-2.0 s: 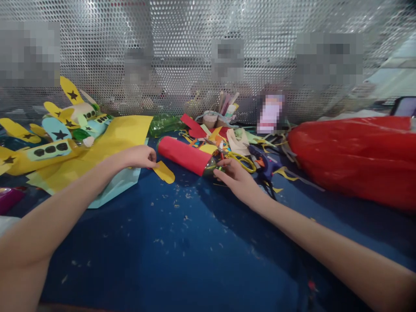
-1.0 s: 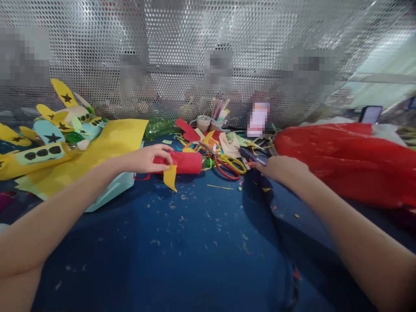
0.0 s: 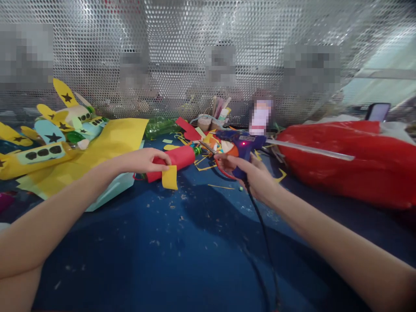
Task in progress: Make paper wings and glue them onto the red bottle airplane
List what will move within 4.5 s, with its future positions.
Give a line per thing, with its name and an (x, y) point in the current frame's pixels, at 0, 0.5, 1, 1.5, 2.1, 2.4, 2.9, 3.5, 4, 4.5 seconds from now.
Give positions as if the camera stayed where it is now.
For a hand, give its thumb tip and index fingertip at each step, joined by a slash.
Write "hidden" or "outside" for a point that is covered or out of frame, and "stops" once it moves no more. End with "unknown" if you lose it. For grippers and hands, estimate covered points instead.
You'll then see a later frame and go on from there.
blue hot glue gun: (244, 146) (218, 165) (219, 164) (213, 168) (219, 163) (217, 164) (217, 164) (237, 151) (262, 148) (256, 160)
right hand: (225, 157)/(225, 157) (208, 170)/(205, 180) (208, 168)/(208, 182) (204, 174)/(207, 190) (208, 167)/(213, 184) (207, 169)/(214, 187) (208, 167)/(215, 187) (236, 146)/(221, 160) (253, 139)/(257, 155) (253, 151)/(268, 163)

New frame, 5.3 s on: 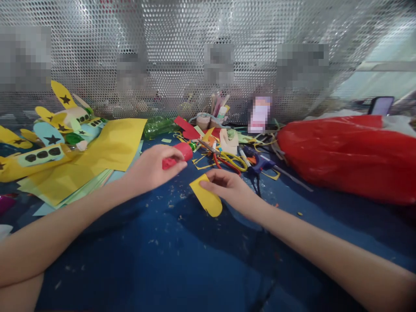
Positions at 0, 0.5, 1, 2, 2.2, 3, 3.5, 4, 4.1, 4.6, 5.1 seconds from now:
red paper-covered bottle: (177, 155) (175, 169) (178, 178) stops
yellow paper wing: (206, 196) (216, 186) stops
left hand: (185, 164)/(182, 162) (176, 170)/(171, 152) (182, 187)/(187, 154) (182, 189)/(188, 158) stops
right hand: (199, 183)/(202, 185) (204, 173)/(205, 177) (203, 175)/(207, 178) (201, 176)/(204, 179) (201, 176)/(205, 179) (202, 178)/(203, 179) (196, 178)/(202, 180) (196, 181)/(200, 183) (195, 181)/(200, 182) (195, 180)/(199, 183) (201, 175)/(203, 180)

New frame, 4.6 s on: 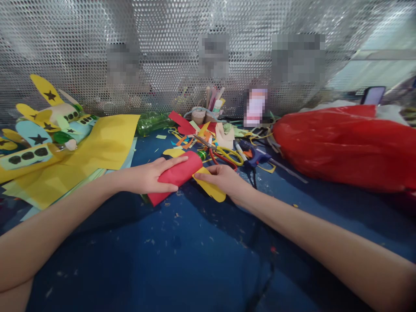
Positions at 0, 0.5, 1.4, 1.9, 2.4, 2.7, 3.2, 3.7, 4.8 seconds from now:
yellow paper wing: (210, 186) (209, 184) (209, 185) (212, 180) (212, 176) (212, 175) (213, 161) (215, 156) (221, 168)
left hand: (179, 188)/(184, 156) (179, 188)/(184, 156) (180, 189)/(184, 157) (180, 162)/(182, 146) (171, 151)/(160, 143) (175, 155)/(171, 161) (173, 155)/(171, 154) (171, 155)/(166, 155) (177, 160)/(172, 164)
right hand: (190, 176)/(195, 179) (196, 171)/(199, 176) (192, 179)/(195, 179) (196, 173)/(199, 173) (201, 169)/(200, 167) (207, 168)/(207, 164) (228, 146)/(204, 155) (219, 157)/(199, 163) (203, 168)/(202, 169)

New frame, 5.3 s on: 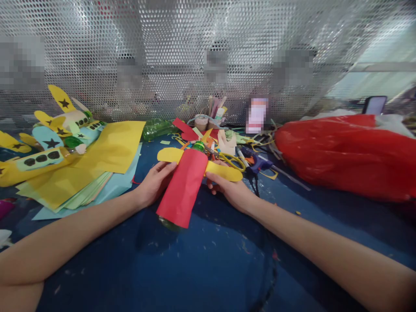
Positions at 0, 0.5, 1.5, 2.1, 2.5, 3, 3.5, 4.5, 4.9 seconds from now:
red paper-covered bottle: (183, 187) (183, 194) (188, 195) (195, 200) (193, 199) (184, 171) (168, 171) (156, 149) (151, 149)
yellow paper wing: (224, 172) (223, 173) (226, 170) (228, 171) (229, 173) (221, 161) (199, 171) (178, 156) (176, 152)
left hand: (179, 163)/(179, 165) (182, 166)/(185, 169) (181, 167)/(188, 168) (183, 169)/(190, 168) (182, 167)/(189, 166) (184, 167)/(178, 157) (164, 160)/(163, 147) (155, 158)/(158, 141) (189, 187)/(188, 186)
right hand: (207, 172)/(207, 169) (206, 173)/(207, 177) (212, 169)/(211, 166) (211, 167)/(212, 173) (210, 167)/(210, 173) (206, 172)/(200, 165) (197, 185)/(193, 181) (196, 187)/(192, 186) (198, 187)/(194, 188)

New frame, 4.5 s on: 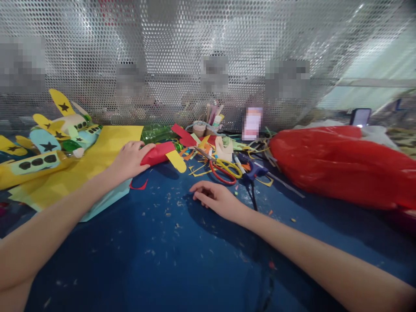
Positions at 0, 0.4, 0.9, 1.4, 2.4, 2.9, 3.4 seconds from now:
small yellow paper strip: (204, 143) (204, 143) (204, 143) (204, 143) (211, 134) (207, 136) (207, 137)
left hand: (154, 163)/(157, 147) (187, 194)/(186, 192) (185, 191)/(185, 192) stops
right hand: (194, 194)/(190, 193) (196, 193)/(192, 194) (226, 156)/(220, 154) (212, 141)/(207, 140) (223, 139)/(218, 130) (210, 139)/(209, 136) (209, 140)/(207, 140)

